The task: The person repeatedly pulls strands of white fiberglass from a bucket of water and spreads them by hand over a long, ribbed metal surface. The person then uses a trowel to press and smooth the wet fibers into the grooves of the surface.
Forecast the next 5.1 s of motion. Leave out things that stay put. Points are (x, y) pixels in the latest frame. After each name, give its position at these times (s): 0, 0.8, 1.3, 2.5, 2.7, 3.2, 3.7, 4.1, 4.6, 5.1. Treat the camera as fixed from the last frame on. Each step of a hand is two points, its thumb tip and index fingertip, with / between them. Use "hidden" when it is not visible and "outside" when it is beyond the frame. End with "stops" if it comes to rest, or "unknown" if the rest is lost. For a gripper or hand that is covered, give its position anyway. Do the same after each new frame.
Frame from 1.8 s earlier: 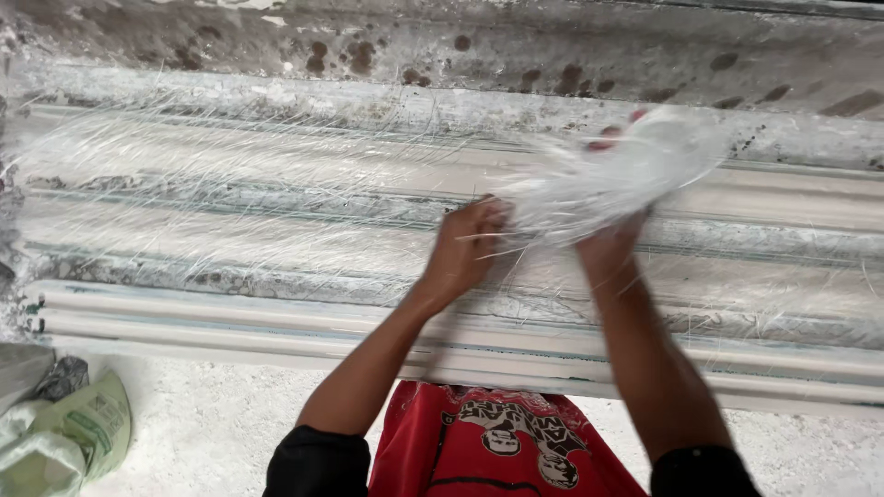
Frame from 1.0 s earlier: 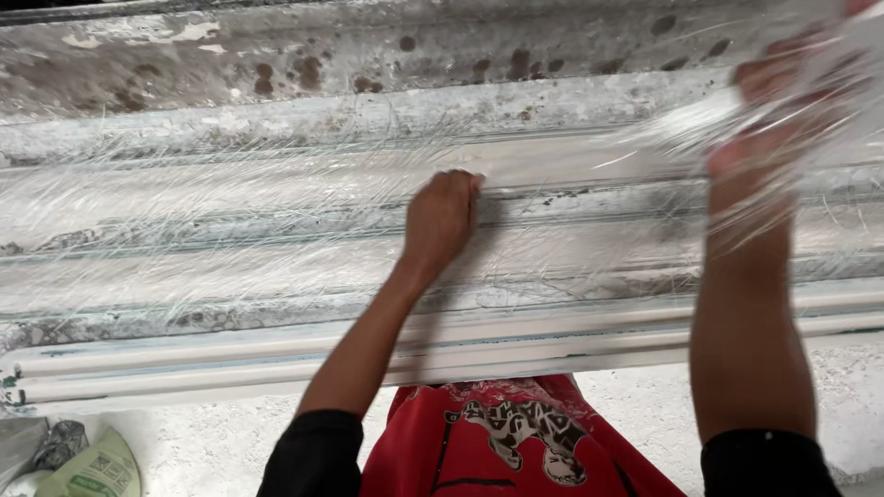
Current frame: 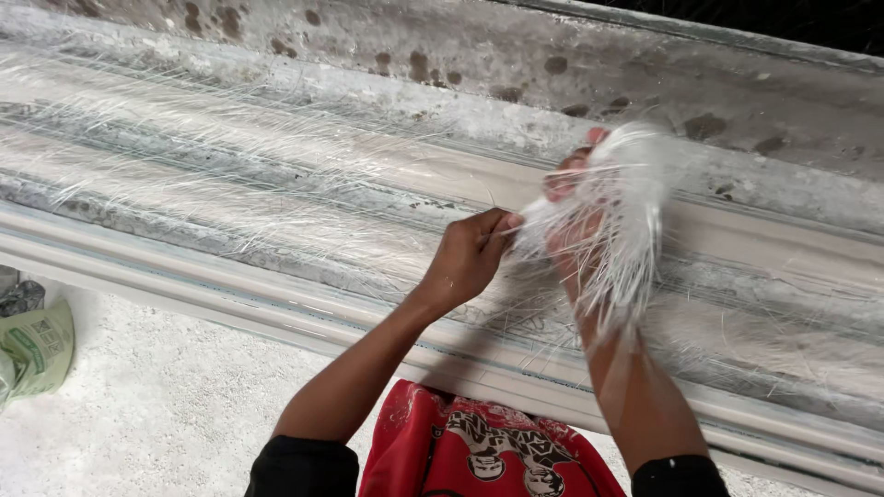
bundle of white fiberglass strands: (615, 193) (759, 200) (712, 239) (871, 236) outside outside outside outside outside outside
left hand: (498, 217)/(500, 214) (522, 215)/(518, 223) (572, 239)/(569, 246) (684, 250)/(672, 245) (738, 270)/(715, 277) (747, 253)/(724, 234) (752, 236)/(728, 242) (723, 239)/(696, 210) (817, 243)/(781, 227) outside
right hand: (639, 170)/(625, 132) (794, 188)/(793, 137) (741, 219)/(729, 174) outside/(856, 175) outside outside outside outside outside outside

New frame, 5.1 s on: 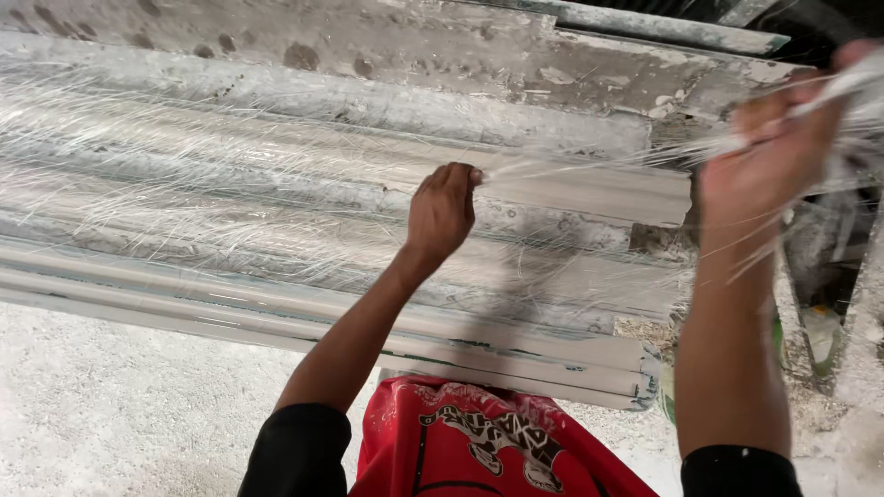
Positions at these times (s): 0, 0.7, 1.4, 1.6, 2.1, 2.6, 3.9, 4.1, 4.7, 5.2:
bundle of white fiberglass strands: (808, 108) (606, 165) (653, 185) (732, 136) (725, 98) (418, 104) outside outside outside outside
left hand: (470, 173)/(472, 181) (535, 202)/(538, 202) (583, 216)/(579, 208) (489, 167)/(504, 166) (277, 116)/(280, 117) (137, 108)/(61, 70) outside outside outside outside
right hand: (832, 95)/(818, 76) (631, 150)/(615, 129) (652, 167)/(644, 144) (740, 111)/(758, 79) (741, 70)/(715, 54) (409, 85)/(391, 84) outside outside outside outside

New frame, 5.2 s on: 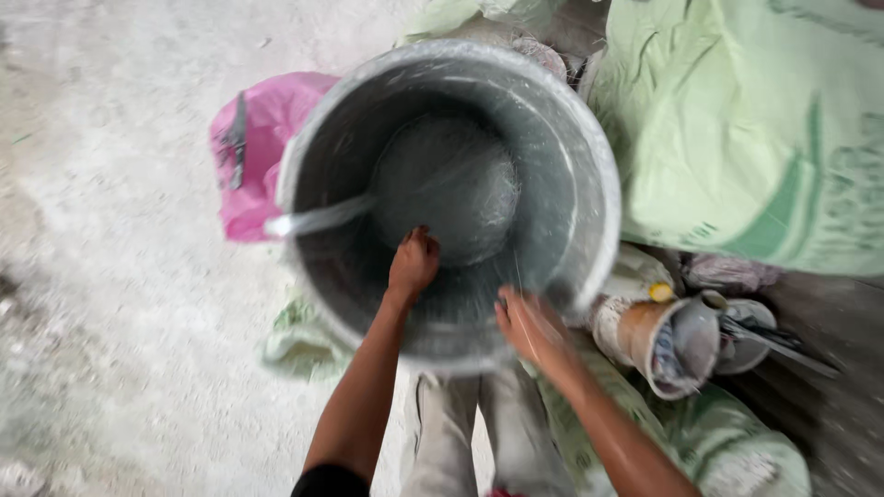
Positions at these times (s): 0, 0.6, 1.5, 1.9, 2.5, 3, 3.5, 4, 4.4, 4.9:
bundle of white fiberglass strands: (528, 306) (518, 350) hidden hidden hidden hidden hidden hidden hidden hidden
folded bundle of white fiberglass strands: (445, 191) (451, 200) (542, 290) (830, 390) outside outside outside outside outside outside
left hand: (440, 229)/(429, 217) (448, 215)/(444, 204) (565, 299)/(601, 273) outside outside outside outside outside outside outside
right hand: (490, 302)/(497, 287) (497, 352)/(493, 336) (495, 310)/(509, 230) (768, 385)/(779, 367) outside outside outside outside outside outside

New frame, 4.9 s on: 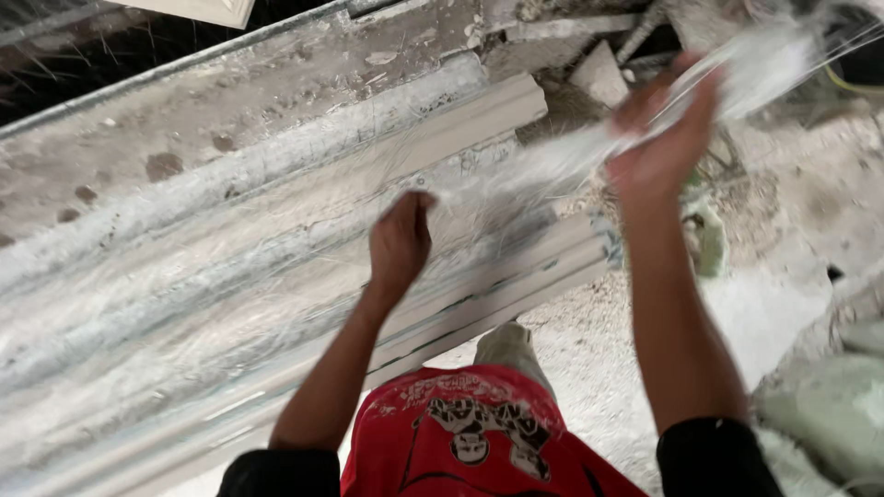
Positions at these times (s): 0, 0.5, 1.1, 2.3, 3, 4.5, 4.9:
folded bundle of white fiberglass strands: (698, 94) (623, 25) (712, 9) (751, 12) (727, 15) (665, 70) (579, 114)
left hand: (421, 213)/(428, 208) (477, 133)/(461, 113) (481, 103)/(460, 90) (447, 134)/(441, 139) (421, 136)/(419, 134) (511, 120)/(501, 110) (499, 117)/(499, 112)
right hand: (711, 88)/(687, 76) (623, 15)/(597, 6) outside outside outside/(712, 5) (669, 43)/(651, 56) (571, 84)/(552, 100)

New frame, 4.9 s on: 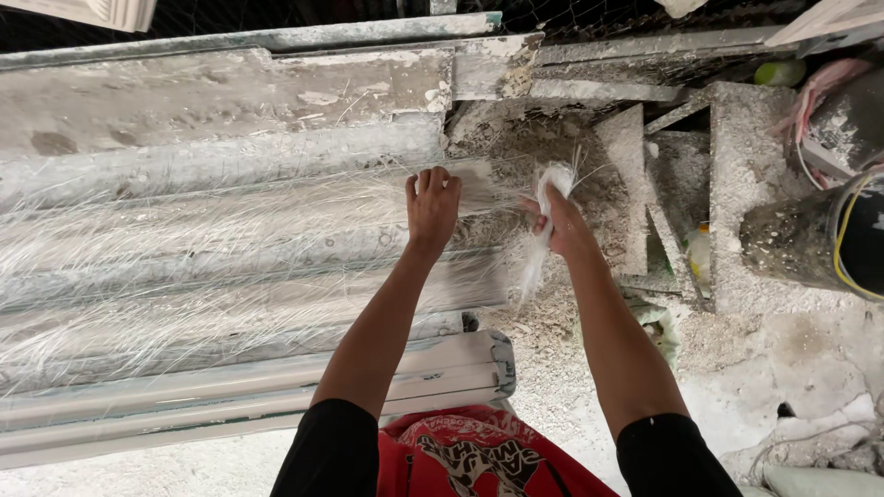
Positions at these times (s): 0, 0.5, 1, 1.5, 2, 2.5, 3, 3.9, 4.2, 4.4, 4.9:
folded bundle of white fiberglass strands: (548, 204) (606, 157) (569, 67) (283, 172) (125, 87) outside outside outside outside outside outside
left hand: (454, 183)/(456, 177) (468, 163)/(458, 140) (264, 203)/(271, 202) (42, 222)/outside outside outside outside outside outside outside outside
right hand: (548, 171)/(527, 176) (613, 133)/(589, 132) (604, 44)/(578, 18) (303, 141)/(272, 127) (152, 30)/(135, 18) outside outside outside outside outside outside

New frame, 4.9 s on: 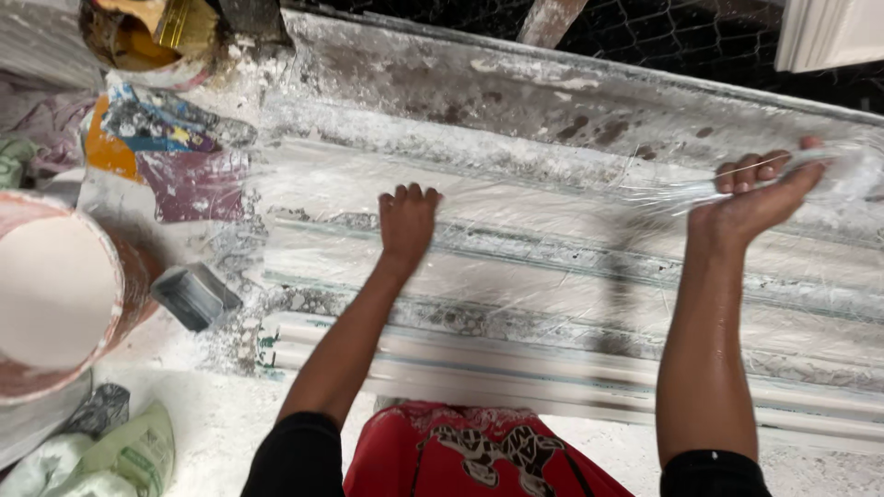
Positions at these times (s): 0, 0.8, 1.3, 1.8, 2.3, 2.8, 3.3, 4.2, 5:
folded bundle of white fiberglass strands: (787, 171) (739, 141) (630, 148) outside outside outside outside hidden hidden
left hand: (438, 195)/(428, 199) (374, 173)/(370, 169) (257, 149)/(234, 99) outside outside outside outside outside/(256, 442) (343, 426)/(348, 423)
right hand: (824, 164)/(804, 137) (771, 131)/(757, 97) (652, 130)/(622, 115) outside outside outside outside (304, 414)/(289, 393) (445, 451)/(440, 428)

